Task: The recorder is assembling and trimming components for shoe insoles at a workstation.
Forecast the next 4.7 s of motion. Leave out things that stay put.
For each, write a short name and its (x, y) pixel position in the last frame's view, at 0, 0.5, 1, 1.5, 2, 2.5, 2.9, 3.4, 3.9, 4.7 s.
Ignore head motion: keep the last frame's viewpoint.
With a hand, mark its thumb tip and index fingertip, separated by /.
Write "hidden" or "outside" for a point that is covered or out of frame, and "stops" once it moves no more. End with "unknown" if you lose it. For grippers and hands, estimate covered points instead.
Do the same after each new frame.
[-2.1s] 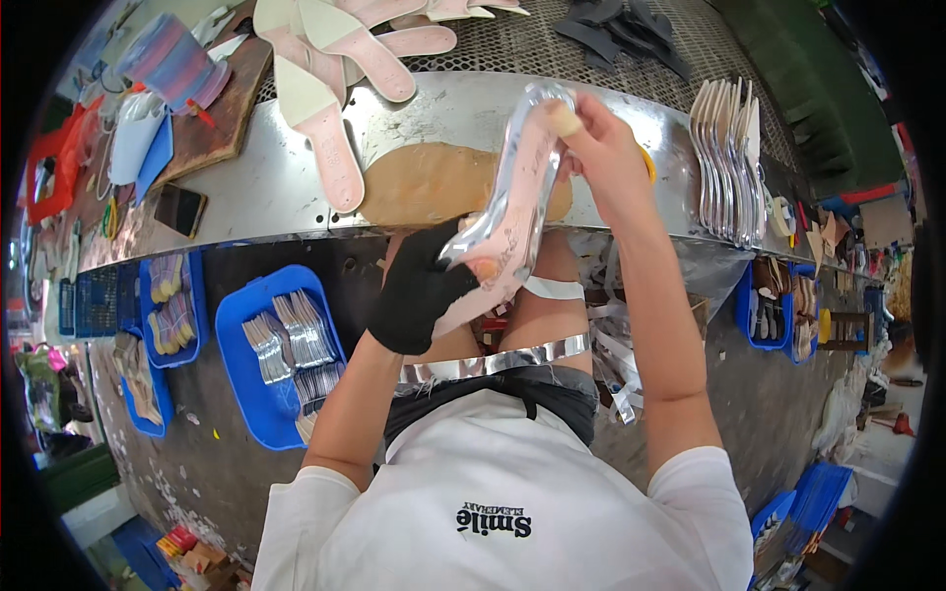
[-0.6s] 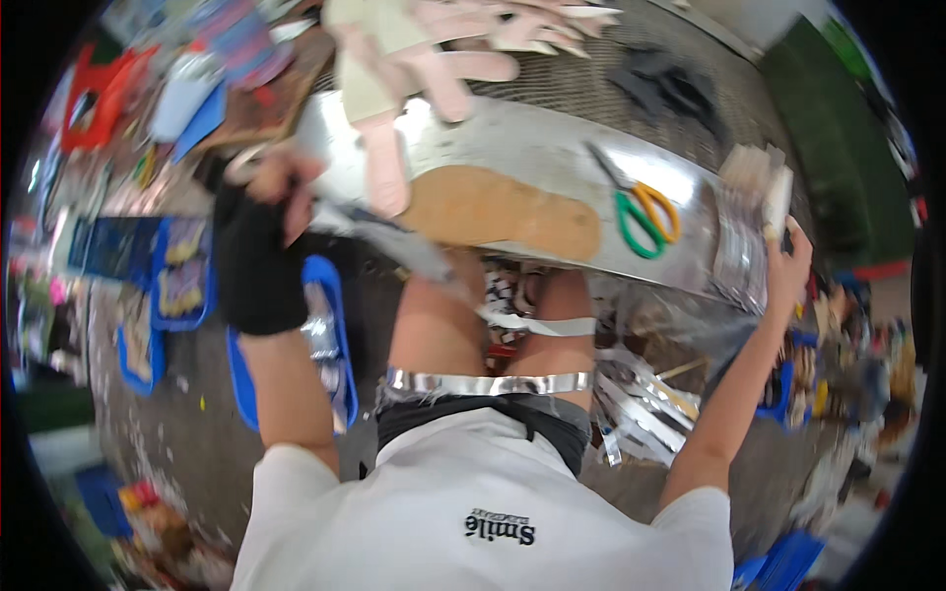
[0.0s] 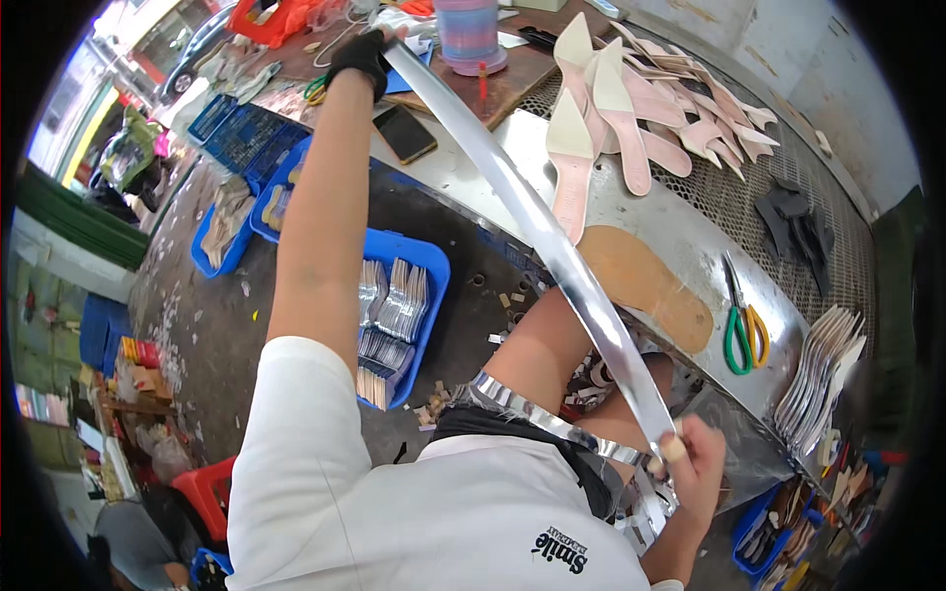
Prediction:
pink insole with cream toe: (571, 163) (571, 163) (557, 167) (637, 230) (652, 279) (646, 268) (649, 273) (644, 275) (661, 291) (657, 343)
long silver trim strip: (550, 244) (548, 319) (586, 361) (622, 370) (662, 359) (633, 328) (640, 327) (642, 333) (681, 353) (674, 380)
left hand: (382, 26)/(381, 31) (563, 188)/(590, 180) (545, 129)/(522, 111) (611, 210)/(602, 185) (626, 257)/(630, 237) (637, 254)/(635, 236) (629, 253)/(643, 238) (633, 256)/(650, 249) (655, 281)/(676, 264) (627, 352)/(624, 325)
right hand: (664, 436)/(661, 444) (629, 373)/(657, 329) (654, 326)/(648, 322) (662, 320)/(659, 314) (703, 308)/(700, 302) (656, 253)/(659, 245) (659, 261)/(660, 248) (668, 282)/(675, 277) (697, 313)/(697, 303) (687, 336)/(697, 336)

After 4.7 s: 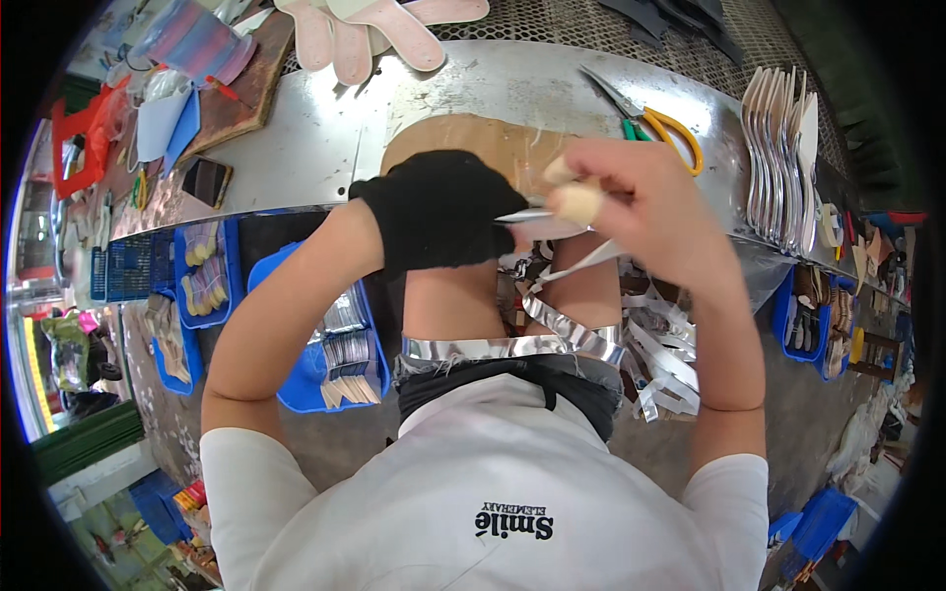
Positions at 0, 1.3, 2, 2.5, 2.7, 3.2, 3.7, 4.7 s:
pink insole with cream toe: (532, 228) (470, 212) (513, 182) (472, 188) (470, 183) (317, 243) (437, 177) (496, 198)
scissors with green and yellow handles: (645, 121) (645, 121) (645, 121) (645, 121) (645, 121) (638, 122) (579, 263) (625, 138)
long silver trim strip: (576, 266) (440, 184) (557, 292) (564, 267) (558, 264) (459, 195) (385, 107) hidden
left hand: (503, 256)/(491, 221) (440, 151)/(472, 143) (508, 90)/(498, 75) (463, 149)/(504, 142) (461, 142)/(493, 139) (305, 150)/(386, 112) (378, 129)/(420, 123) (504, 177)/(506, 155)
right hand: (553, 207)/(573, 197) (521, 231)/(543, 233) (529, 161)/(528, 162) (574, 184)/(565, 163) (571, 204)/(565, 186) (662, 148)/(675, 125) (567, 302)/(577, 267) (627, 161)/(639, 155)

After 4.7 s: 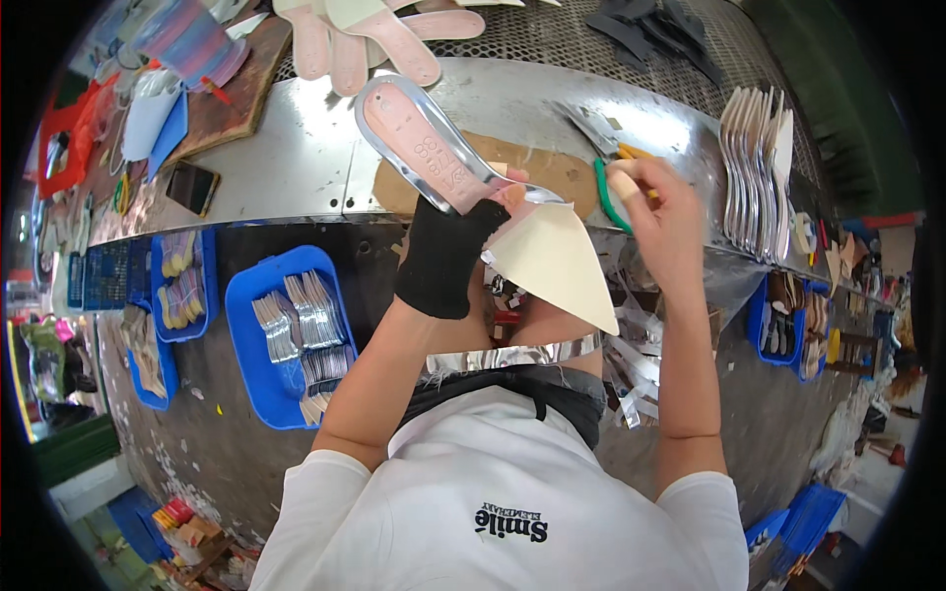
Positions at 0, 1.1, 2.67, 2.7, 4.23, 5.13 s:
pink insole with cream toe: (495, 214) (542, 245) (553, 201) (552, 193) (508, 245) (789, 151)
long silver trim strip: hidden (567, 300) (567, 300) (567, 300) (594, 288) (509, 216)
left hand: (505, 195)/(505, 173) (555, 221)/(535, 224) (522, 258)/(529, 234) (525, 255)/(529, 231) (461, 202)/(538, 218) (499, 177)/(502, 180)
right hand: (616, 181)/(627, 175) (577, 132)/(588, 129) (568, 142)/(605, 92) (545, 158)/(604, 90) (592, 189)/(586, 146) (631, 210)/(635, 179)

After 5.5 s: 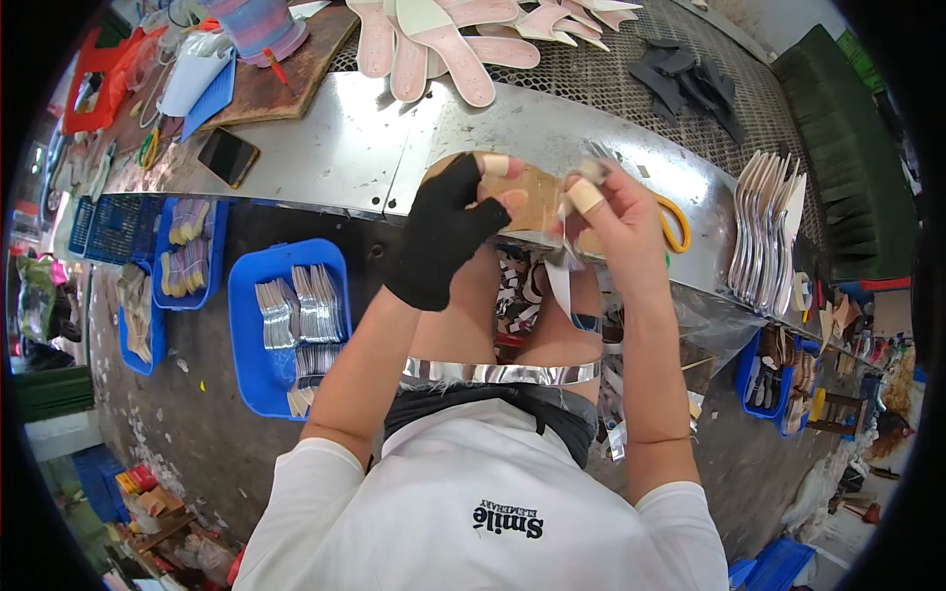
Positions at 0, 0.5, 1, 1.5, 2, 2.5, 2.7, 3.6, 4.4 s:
pink insole with cream toe: (445, 44) (445, 44) (445, 44) (445, 44) (445, 44) (449, 38) (504, 27) (521, 182) (513, 187)
long silver trim strip: (565, 273) (454, 186) (375, 82) (406, 167) (451, 249) (451, 257) (465, 271) (561, 292) (507, 278)
left hand: (531, 210)/(525, 186) (283, 14)/(299, 12) outside (186, 19)/(202, 14) (319, 110)/(335, 107) (423, 104)/(415, 99) (424, 117)/(416, 109) (492, 162)/(486, 144) (487, 173)/(479, 153)
right hand: (575, 187)/(562, 179) (517, 283)/(521, 241) (466, 209)/(479, 176) (609, 340)/(606, 344) (615, 339)/(619, 332) (477, 75)/(498, 63) (543, 90)/(556, 77) (599, 197)/(591, 195) (516, 161)/(516, 152)

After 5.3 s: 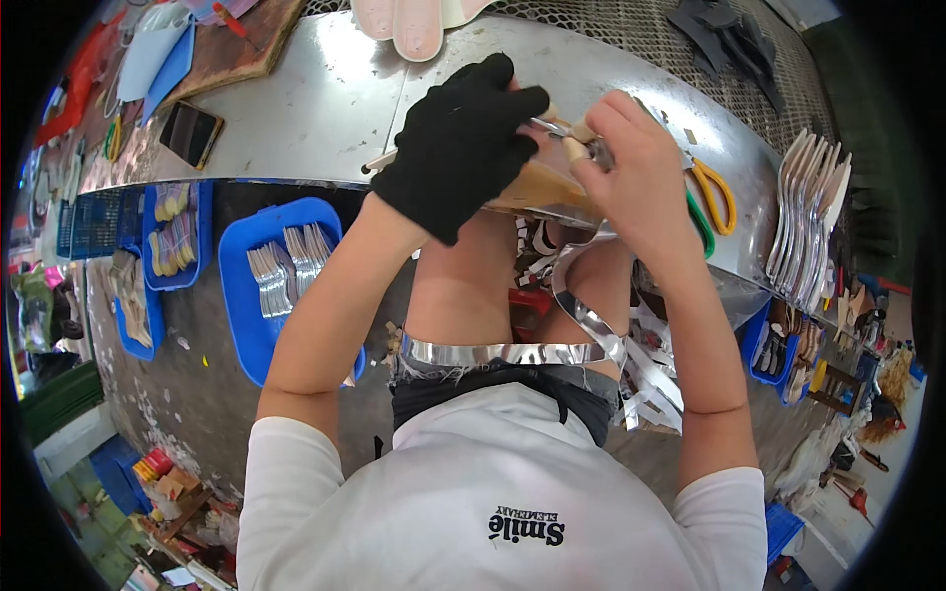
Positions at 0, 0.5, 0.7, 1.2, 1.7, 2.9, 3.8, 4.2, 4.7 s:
pink insole with cream toe: (540, 152) (644, 195) (654, 195) (684, 332) (565, 409) (711, 372) (665, 324) (585, 317) (555, 265)
scissors with green and yellow handles: (699, 185) (699, 185) (699, 185) (699, 185) (699, 185) (699, 185) (699, 185) (699, 185) (694, 212)
long silver trim strip: (566, 281) (649, 281) (631, 290) (642, 323) (709, 299) (618, 218) (687, 322) (645, 250) (573, 154)
left hand: (519, 136)/(537, 109) (566, 166)/(578, 139) (581, 181)/(587, 150) (585, 258)/(581, 218) (528, 370)/(519, 352) (577, 128)/(578, 106) (571, 164)/(591, 158) (478, 155)/(545, 155) (458, 145)/(506, 132)
right hand: (587, 152)/(589, 140) (645, 178)/(643, 166) (637, 200)/(646, 188) (638, 248)/(651, 230) (767, 293)/(751, 285) (626, 240)/(652, 231) (672, 228)/(662, 205) (707, 222)/(687, 192) (679, 247)/(689, 227)

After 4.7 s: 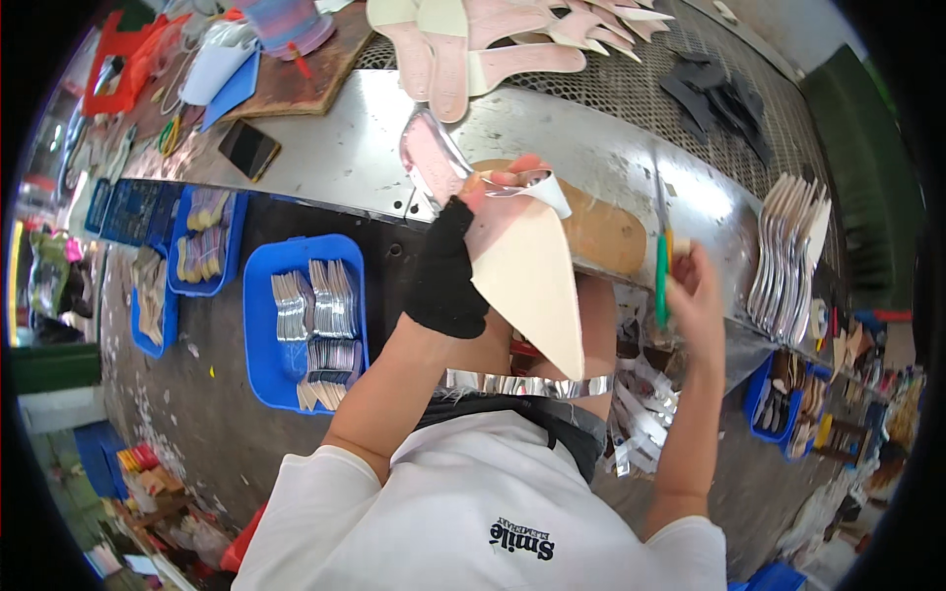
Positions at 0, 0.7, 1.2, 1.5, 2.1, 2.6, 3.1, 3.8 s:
pink insole with cream toe: (503, 229) (516, 227) (533, 229) (553, 247) (589, 278) (592, 293) (607, 299) (584, 267)
scissors with green and yellow handles: (665, 248) (596, 311) (652, 263) (682, 250) stops
left hand: (467, 183)/(501, 176) (483, 183)/(515, 182) (529, 199)/(541, 198) (580, 239)/(576, 214) (590, 238)/(582, 238) (600, 271)/(585, 262) (614, 276)/(630, 272) (581, 280)/(587, 237)
right hand: (653, 280)/(663, 263) (565, 340)/(579, 311) (648, 272)/(667, 270) (613, 242)/(616, 258) (607, 251)/(626, 264) (613, 207)/(651, 163) (668, 174)/(650, 178) (649, 175)/(639, 179)

